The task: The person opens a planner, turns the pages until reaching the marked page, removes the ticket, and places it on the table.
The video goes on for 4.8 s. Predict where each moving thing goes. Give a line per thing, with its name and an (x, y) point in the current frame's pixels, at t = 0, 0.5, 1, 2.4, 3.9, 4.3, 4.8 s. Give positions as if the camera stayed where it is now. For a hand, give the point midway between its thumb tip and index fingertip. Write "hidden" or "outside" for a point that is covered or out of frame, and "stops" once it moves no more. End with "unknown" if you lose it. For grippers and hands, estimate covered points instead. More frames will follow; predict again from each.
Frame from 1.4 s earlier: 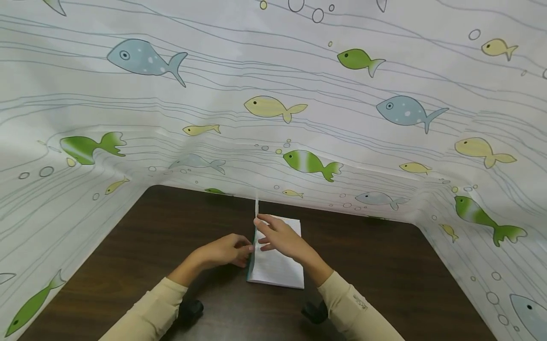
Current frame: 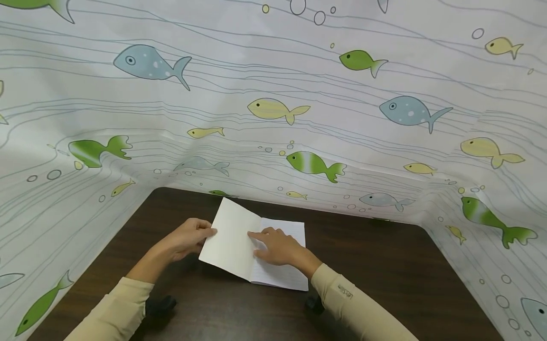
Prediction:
left hand: (211, 233) (205, 244) (204, 250) (200, 252) stops
right hand: (246, 245) (264, 241) (282, 235) (289, 232) (298, 233) stops

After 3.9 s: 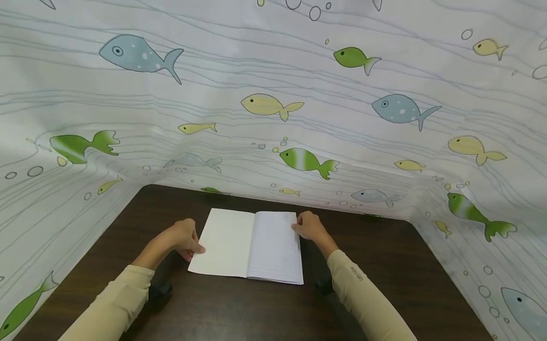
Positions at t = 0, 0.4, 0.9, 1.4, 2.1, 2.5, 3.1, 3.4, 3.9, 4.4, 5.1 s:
right hand: (291, 230) (292, 229) (293, 229) (291, 225) (289, 216) (287, 212) (277, 203) (268, 200) (253, 199) (243, 200) (227, 206)

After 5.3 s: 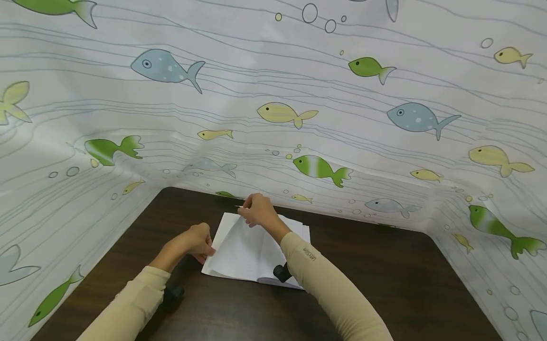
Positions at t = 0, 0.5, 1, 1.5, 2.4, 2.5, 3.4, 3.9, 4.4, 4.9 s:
right hand: (236, 211) (228, 215) (226, 226) (230, 231) (236, 233) (237, 231) (262, 216) (273, 214) (279, 215) (282, 224)

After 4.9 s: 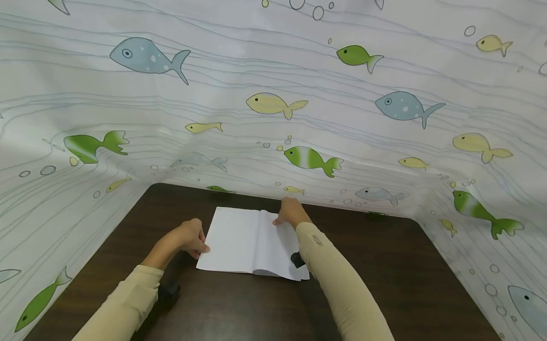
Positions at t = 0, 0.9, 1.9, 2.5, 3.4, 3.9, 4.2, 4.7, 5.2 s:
right hand: (275, 217) (277, 219) (278, 217) (291, 213) (293, 219) (294, 214) (294, 211) (291, 205) (285, 198)

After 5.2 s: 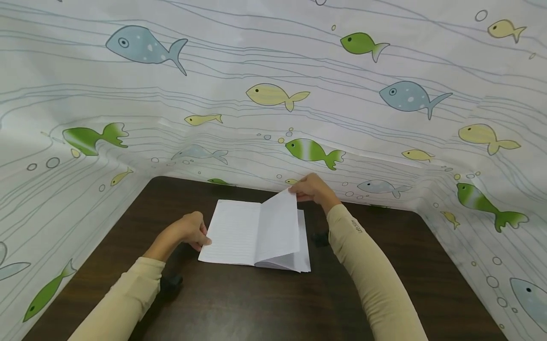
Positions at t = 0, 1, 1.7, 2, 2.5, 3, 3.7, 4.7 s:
right hand: (286, 191) (265, 184) (250, 189) (244, 189) (234, 194) (227, 201) (219, 208) (216, 217)

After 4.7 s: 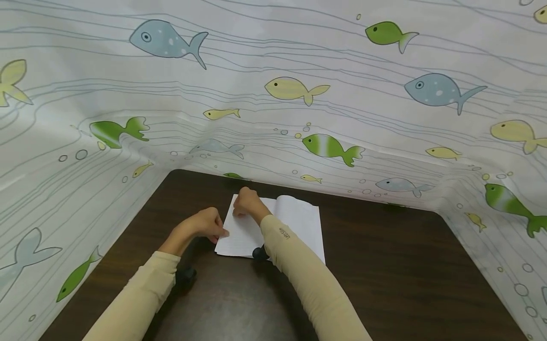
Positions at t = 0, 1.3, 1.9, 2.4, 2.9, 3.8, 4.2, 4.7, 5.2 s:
right hand: (232, 211) (266, 202) (282, 202) (299, 211) (297, 213) (297, 213) (303, 206) (303, 204) (304, 198)

